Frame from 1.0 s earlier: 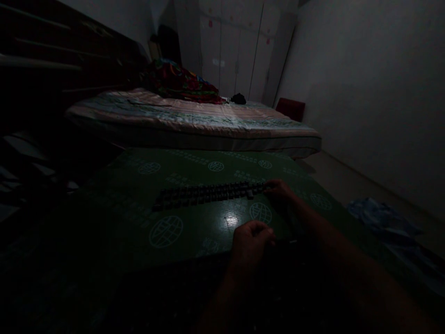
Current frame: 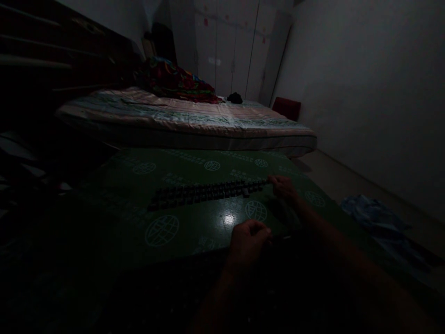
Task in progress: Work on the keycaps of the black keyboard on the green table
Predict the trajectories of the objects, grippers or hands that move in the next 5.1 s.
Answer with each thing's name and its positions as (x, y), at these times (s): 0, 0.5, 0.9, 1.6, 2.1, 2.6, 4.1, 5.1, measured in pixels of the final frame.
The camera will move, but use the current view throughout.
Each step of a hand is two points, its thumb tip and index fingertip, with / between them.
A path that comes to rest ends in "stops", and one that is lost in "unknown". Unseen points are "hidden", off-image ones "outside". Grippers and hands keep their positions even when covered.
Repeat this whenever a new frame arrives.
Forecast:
black keycap: hidden hidden hidden hidden hidden hidden (280, 231) (266, 188)
left hand: (270, 231)/(269, 233) (292, 248)/(291, 251) (291, 254)/(294, 256) (296, 267)/(299, 260) (296, 266)/(300, 257) (298, 259)/(301, 251) (276, 231)/(276, 235) (264, 237)/(264, 236)
right hand: (269, 178)/(267, 185) (327, 212)/(318, 219) (313, 245)/(307, 243) (301, 220)/(302, 228) (296, 216)/(297, 229) (304, 210)/(302, 225) (279, 239)/(273, 232) (266, 189)/(266, 187)

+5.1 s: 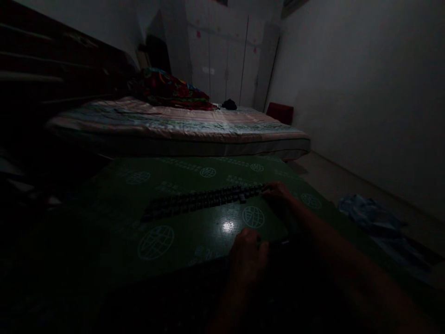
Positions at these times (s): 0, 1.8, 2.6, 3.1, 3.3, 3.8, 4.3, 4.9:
left hand: (262, 243)/(262, 243) (263, 243)/(263, 245) (298, 267)/(299, 263) (301, 271)/(301, 264) (300, 272)/(301, 264) (298, 270)/(299, 261) (297, 261)/(297, 260) (302, 256)/(298, 256)
right hand: (264, 194)/(263, 192) (264, 190)/(264, 190) (308, 236)/(305, 241) (312, 246)/(315, 255) (312, 247)/(316, 256) (306, 244)/(308, 250) (302, 244)/(300, 229) (308, 240)/(309, 232)

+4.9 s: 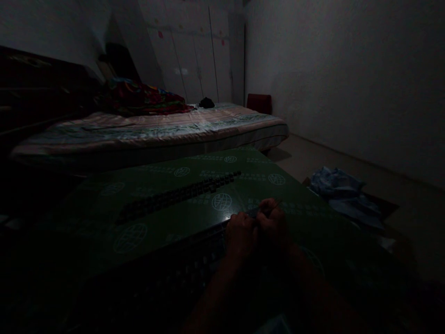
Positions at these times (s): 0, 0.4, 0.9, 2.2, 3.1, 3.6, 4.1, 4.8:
black keycap: hidden hidden (257, 212) (239, 180) (237, 179) stops
left hand: (256, 228)/(255, 229) (255, 227)/(256, 227) (252, 221)/(254, 218) (240, 223)/(243, 216) (240, 224)/(244, 220) (242, 219)/(244, 216) (251, 223)/(255, 221) (257, 229)/(259, 224)
right hand: (259, 214)/(260, 208) (260, 211)/(264, 206) (260, 210)/(258, 207) (239, 184)/(238, 182) (236, 181)/(237, 178) (273, 173)/(270, 186) (267, 212)/(268, 213) (259, 217)/(262, 221)

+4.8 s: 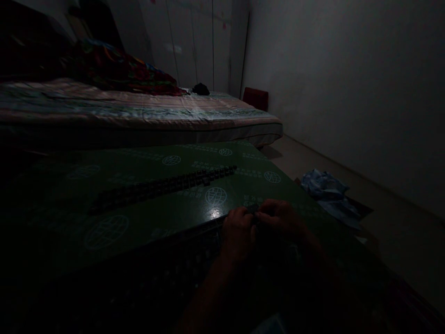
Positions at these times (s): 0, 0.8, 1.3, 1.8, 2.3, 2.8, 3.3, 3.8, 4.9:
black keycap: hidden hidden hidden hidden hidden (256, 205) (241, 199) (239, 188) (242, 178)
left hand: (252, 227)/(255, 222) (255, 226)/(257, 220) (259, 223)/(259, 221) (258, 221)/(259, 219) (253, 217)/(257, 214) (252, 209)/(250, 205) (242, 202)/(240, 200) (225, 196)/(226, 196) (227, 211)/(232, 209)
right hand: (258, 215)/(259, 219) (255, 212)/(257, 216) (260, 209)/(263, 217) (260, 208)/(263, 216) (261, 207)/(261, 214) (263, 205)/(258, 207) (246, 205)/(239, 200) (242, 190)/(242, 189) (243, 180)/(242, 179)

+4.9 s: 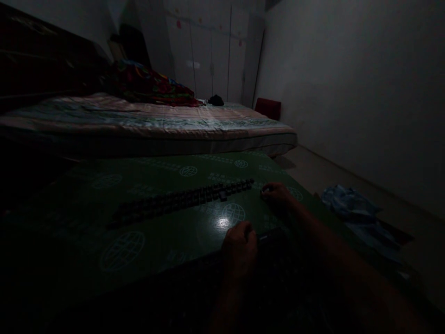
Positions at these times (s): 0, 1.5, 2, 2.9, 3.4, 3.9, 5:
black keycap: (263, 193) (258, 185) stops
right hand: (263, 194)/(261, 193) (255, 187)/(253, 183) (273, 175)/(272, 184) (309, 234)/(303, 235) (299, 244)/(300, 245) (294, 243)/(299, 250) (291, 241)/(298, 249)

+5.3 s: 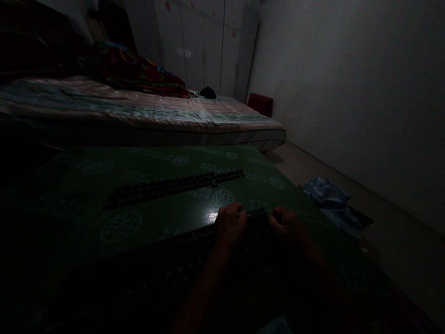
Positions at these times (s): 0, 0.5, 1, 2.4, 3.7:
black keycap: hidden hidden hidden (284, 221) (277, 208)
left hand: (242, 213)/(243, 210) (260, 222)/(260, 221) (271, 237)/(270, 227) (277, 235)/(272, 225) (274, 237)/(269, 223)
right hand: (270, 216)/(274, 224) (272, 217)/(277, 227) (274, 216)/(278, 225) (287, 208)/(287, 220) (276, 207)/(277, 211)

